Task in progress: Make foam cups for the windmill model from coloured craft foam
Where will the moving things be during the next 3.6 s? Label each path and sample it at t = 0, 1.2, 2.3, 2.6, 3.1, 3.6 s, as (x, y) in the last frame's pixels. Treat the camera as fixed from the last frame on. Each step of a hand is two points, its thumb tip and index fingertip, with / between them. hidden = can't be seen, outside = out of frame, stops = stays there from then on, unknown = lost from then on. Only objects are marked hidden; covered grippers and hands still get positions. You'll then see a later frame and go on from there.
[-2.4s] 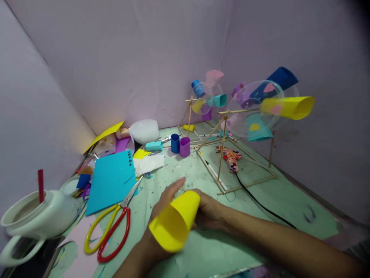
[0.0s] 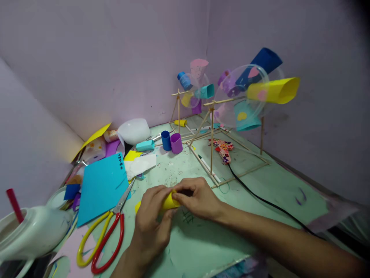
rolled yellow foam sheet: (166, 202) (166, 199) (173, 191) (176, 201) (166, 193) (166, 197)
left hand: (169, 206)/(173, 191) (172, 207)/(186, 192) (144, 199)/(149, 191) (163, 207)/(170, 203) (139, 194)/(145, 185) (149, 194)/(146, 187)
right hand: (175, 195)/(167, 195) (181, 200)/(170, 200) (177, 196)/(176, 186) (177, 196)/(176, 190) (193, 178)/(181, 180) (197, 185)/(179, 189)

